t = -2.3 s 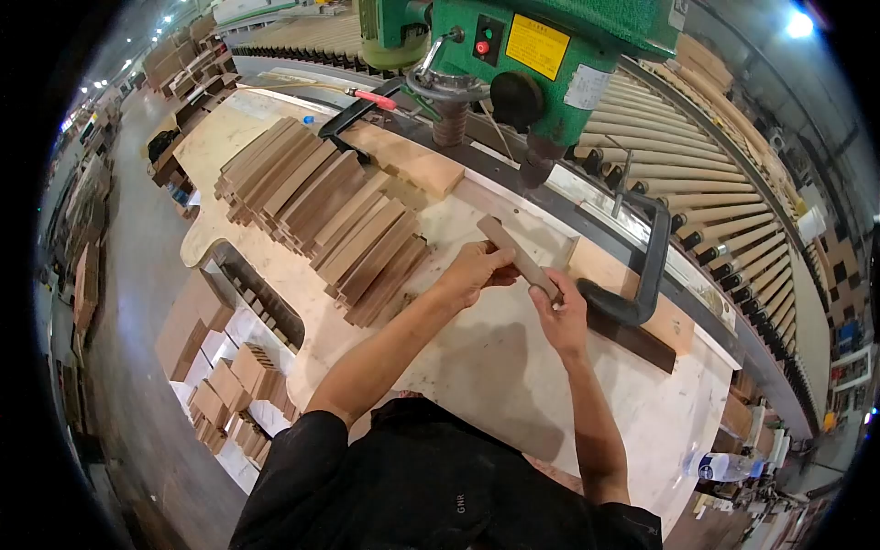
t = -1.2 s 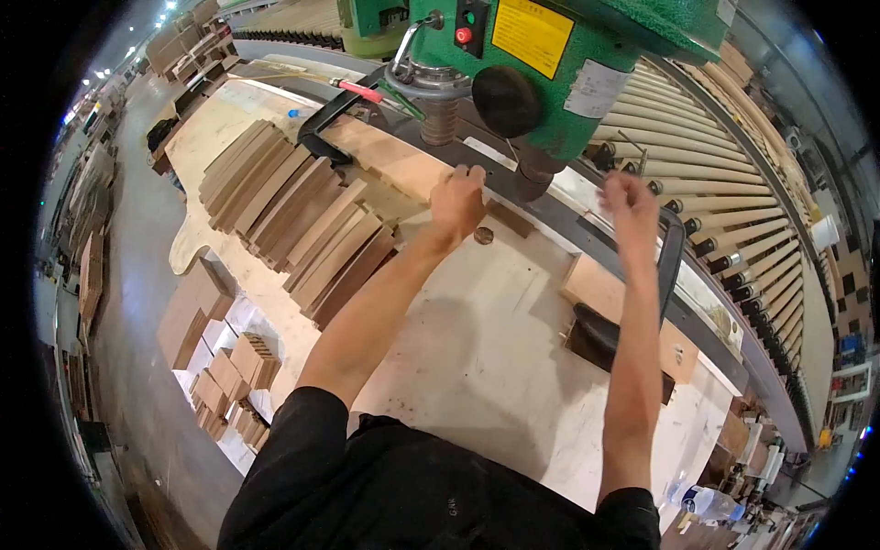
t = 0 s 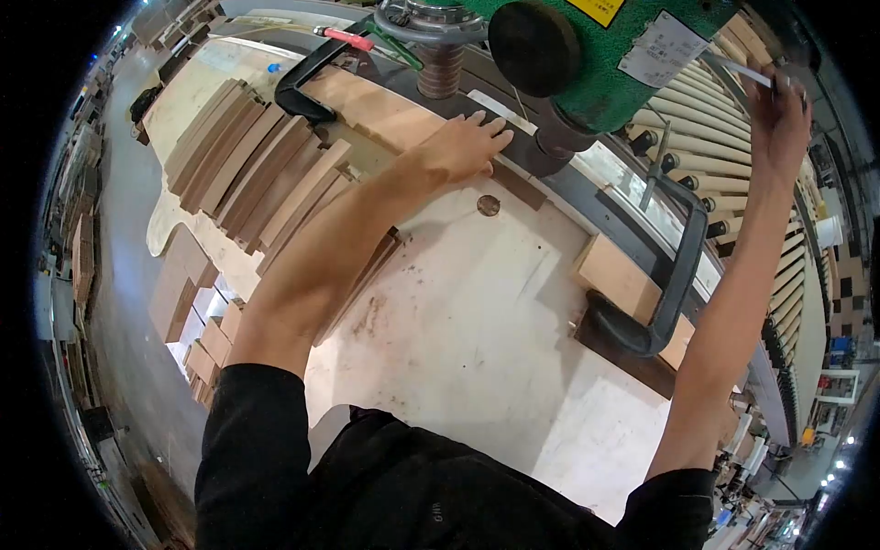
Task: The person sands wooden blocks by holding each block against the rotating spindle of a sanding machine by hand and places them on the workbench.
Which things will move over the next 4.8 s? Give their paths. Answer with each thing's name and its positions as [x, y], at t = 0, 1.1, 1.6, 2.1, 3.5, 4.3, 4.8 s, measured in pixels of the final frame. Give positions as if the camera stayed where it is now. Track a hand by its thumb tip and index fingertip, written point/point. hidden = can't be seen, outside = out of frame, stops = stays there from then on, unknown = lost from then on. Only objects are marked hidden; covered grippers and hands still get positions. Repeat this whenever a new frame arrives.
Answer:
short wooden block: [503, 176] [508, 181] [498, 171] [550, 207] [552, 212] [588, 318] [603, 381]
metal feed lever with black grip: [743, 70] hidden [698, 111] [704, 111] [714, 59] hidden hidden
left hand: [486, 170]/[508, 131] [477, 166]/[504, 138] [453, 153]/[478, 111] [506, 189]/[528, 145] [506, 193]/[509, 177] unknown
right hand: [781, 80]/[778, 76] [588, 117]/[603, 109] [732, 162]/[737, 149] [737, 159]/[740, 147] [793, 101]/[789, 81] unknown

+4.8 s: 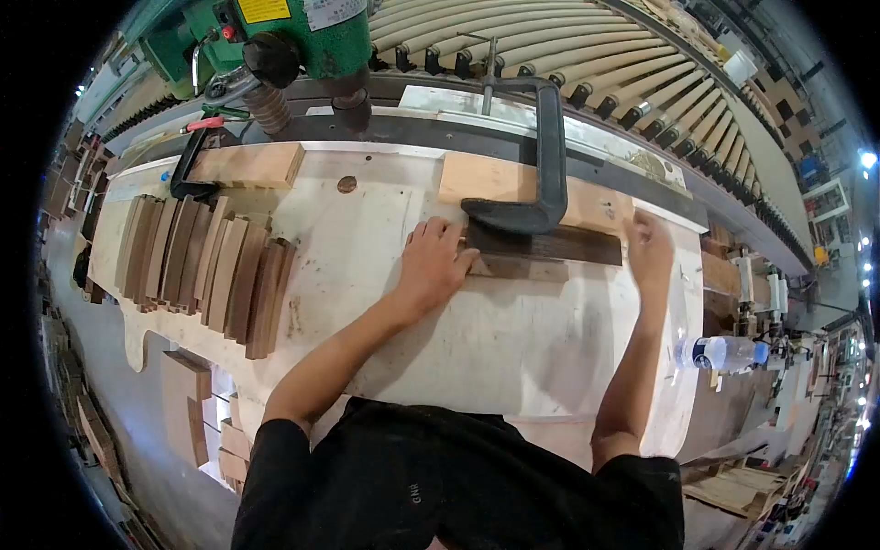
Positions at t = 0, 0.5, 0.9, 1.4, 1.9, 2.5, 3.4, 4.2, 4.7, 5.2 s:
short wooden block: [516, 269] [515, 292] [515, 292] [515, 292] [513, 292] [521, 258] stops
short wooden block: hidden hidden hidden hidden hidden hidden [222, 267] [244, 277] [347, 183] [350, 156]
left hand: [473, 253]/[462, 226] [472, 262]/[457, 250] [470, 240]/[460, 223] [468, 240]/[467, 227] [462, 302]/[451, 290] [473, 263]/[461, 260] [252, 272]/[236, 260] [258, 286]/[242, 277] [354, 196]/[340, 171] [331, 166]/[334, 150]
right hand: [625, 222]/[636, 210] [609, 279]/[634, 259] [613, 261]/[629, 241] [611, 260]/[624, 245] [575, 302]/[592, 281] [572, 275]/[580, 268] [560, 237]/[560, 231] [474, 175]/[473, 171] [466, 73]/[466, 78] outside

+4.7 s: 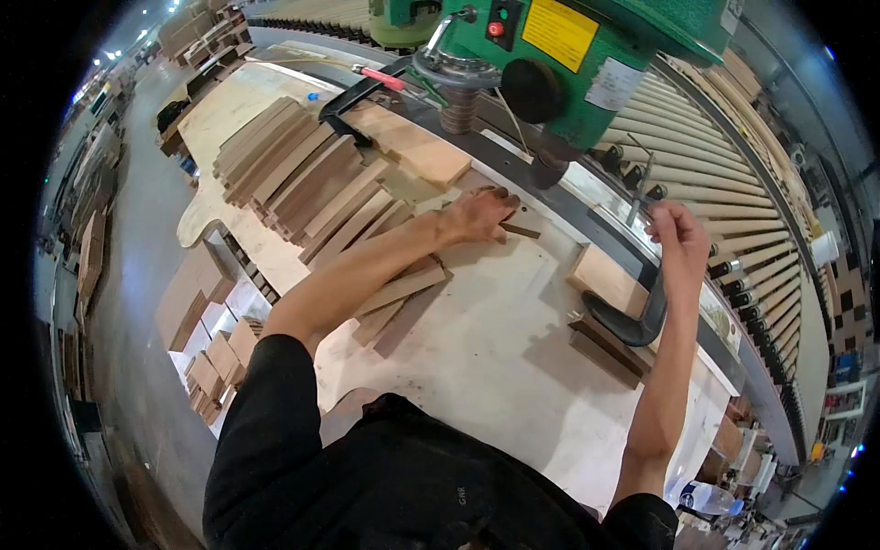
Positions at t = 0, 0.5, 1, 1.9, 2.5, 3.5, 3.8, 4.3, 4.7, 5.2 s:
short wooden block: [505, 224] [512, 202] [523, 206] [528, 205] [512, 204] [521, 210] [545, 226] stops
metal feed lever with black grip: hidden hidden hidden hidden hidden [663, 130] [644, 138] [596, 150] [593, 142] [668, 116]
left hand: [505, 239]/[504, 211] [492, 198]/[502, 187] [506, 193]/[508, 177] [508, 187]/[509, 173] [492, 188]/[511, 168] [501, 196]/[515, 162] [523, 212]/[527, 177] [522, 212]/[541, 175] [520, 211]/[540, 178] [509, 217]/[518, 203]
right hand: [661, 210]/[655, 210] [698, 112]/[687, 112] [696, 65]/[687, 62] [716, 158]/[724, 149] [594, 163]/[603, 160] [697, 162]/[698, 154] [664, 176]/[668, 171] [587, 157]/[598, 153] [584, 157]/[594, 151] [713, 151]/[716, 138]

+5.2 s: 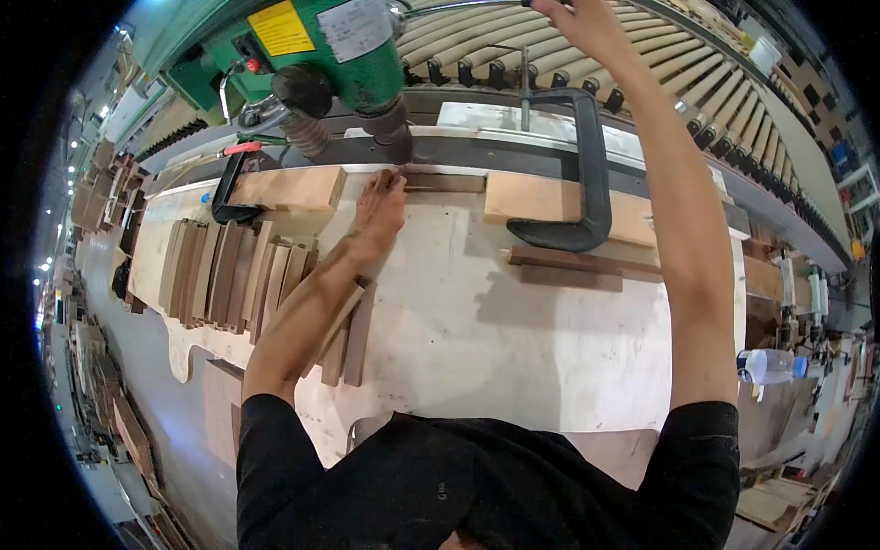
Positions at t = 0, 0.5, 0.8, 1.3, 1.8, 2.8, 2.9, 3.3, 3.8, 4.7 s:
short wooden block: [440, 183] [476, 234] [567, 264] [579, 273] stops
short wooden block: [337, 322] [337, 322] [337, 322] [337, 322] [371, 276] [394, 178] [392, 179] [394, 180] [395, 181] [438, 181]
metal feed lever with black grip: [470, 4] [451, 7] [452, 8] [480, 2] [478, 5] [486, 20] [485, 34] [458, 75] [454, 74] [479, 19]
left hand: [399, 196]/[400, 178] [431, 257]/[438, 237] [532, 292]/[547, 272] [461, 304]/[461, 277] [362, 292]/[354, 273] [375, 179]/[379, 181] [374, 181]/[379, 183] [373, 180]/[379, 184] [374, 177]/[379, 180] [396, 186]/[390, 190]
right hand: [539, 3]/outside [539, 1]/outside [539, 4]/outside [537, 0]/outside [534, 2]/outside [531, 31]/[543, 25] [521, 51]/[533, 44] [455, 94]/[466, 84] [456, 96]/[469, 85] [527, 28]/[535, 25]

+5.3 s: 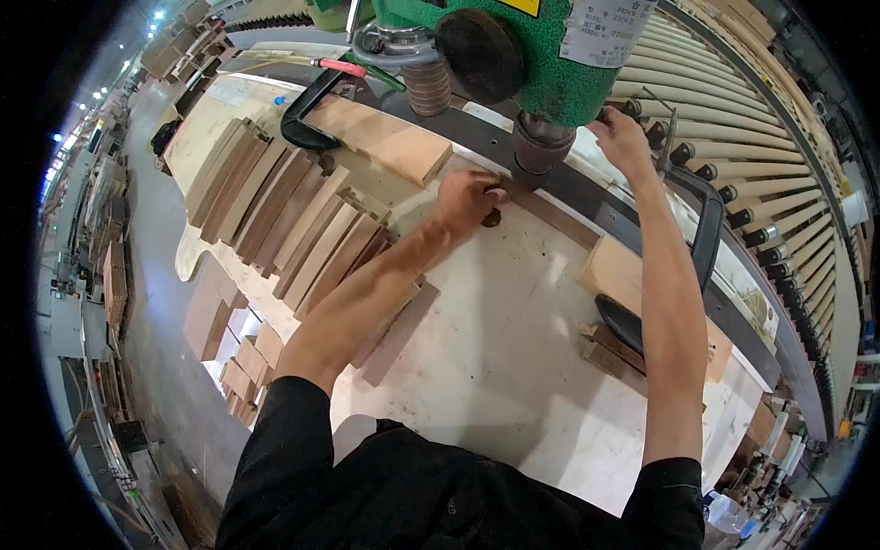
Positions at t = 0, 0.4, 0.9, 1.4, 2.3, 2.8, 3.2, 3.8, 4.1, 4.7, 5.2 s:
short wooden block: [547, 213] [548, 212] [532, 230] [604, 365] [625, 372] stops
short wooden block: [390, 319] [390, 319] [390, 319] [390, 319] [390, 319] [380, 322] [461, 288] [500, 185] [501, 185] [503, 190] [544, 210]
metal feed lever with black grip: [654, 101] [636, 111] [695, 70] hidden hidden [692, 68] [695, 73] [698, 76] [663, 102] [677, 95] [690, 88]
left hand: [502, 197]/[501, 194] [504, 197]/[496, 196] [488, 225]/[486, 207] [552, 354]/[565, 338] [610, 416]/[620, 403] [392, 334]/[378, 315] [455, 284]/[457, 281] [485, 178]/[488, 186] [481, 182]/[484, 185] [482, 180]/[483, 188] [502, 203]/[488, 201]
right hand: [585, 120]/[599, 116] [643, 144]/[649, 138] [760, 116]/[750, 108] [761, 115]/[752, 114] [758, 116]/[748, 112] [754, 118]/[751, 102] [758, 118]/[752, 104] [755, 121]/[748, 113] [691, 151]/[692, 143] [585, 122]/[599, 115] [734, 139]/[735, 128]

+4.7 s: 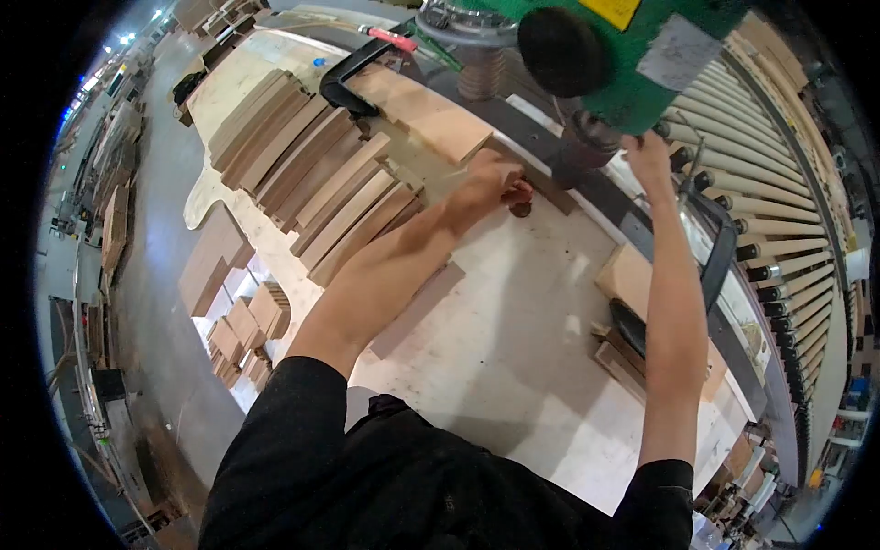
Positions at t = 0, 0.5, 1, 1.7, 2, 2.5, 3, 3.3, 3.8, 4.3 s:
short wooden block: [538, 184] [574, 212] [576, 213] [577, 216] [562, 225] [552, 250] [644, 386] [642, 391] [636, 381] [636, 381]
metal feed lever with black grip: [715, 125] [728, 121] [713, 126] [637, 132] [707, 126] [718, 118] [726, 128] [713, 112] [725, 121] hidden
left hand: [519, 172]/[520, 178] [534, 196]/[521, 192] [541, 191]/[531, 186] [537, 191]/[532, 186] [524, 210]/[507, 200] [499, 254]/[511, 235] [604, 366]/[634, 357] [605, 373]/[631, 363] [598, 371]/[625, 332] [584, 379]/[596, 336]
right hand: [622, 134]/[635, 130] [761, 175]/[762, 165] [736, 179]/[736, 175] [623, 137]/[634, 136] [733, 182]/[729, 180] [751, 174]/[747, 167] [758, 182]/[749, 184] [753, 177]/[744, 177] [760, 180]/[751, 166] [817, 82]/[798, 68]

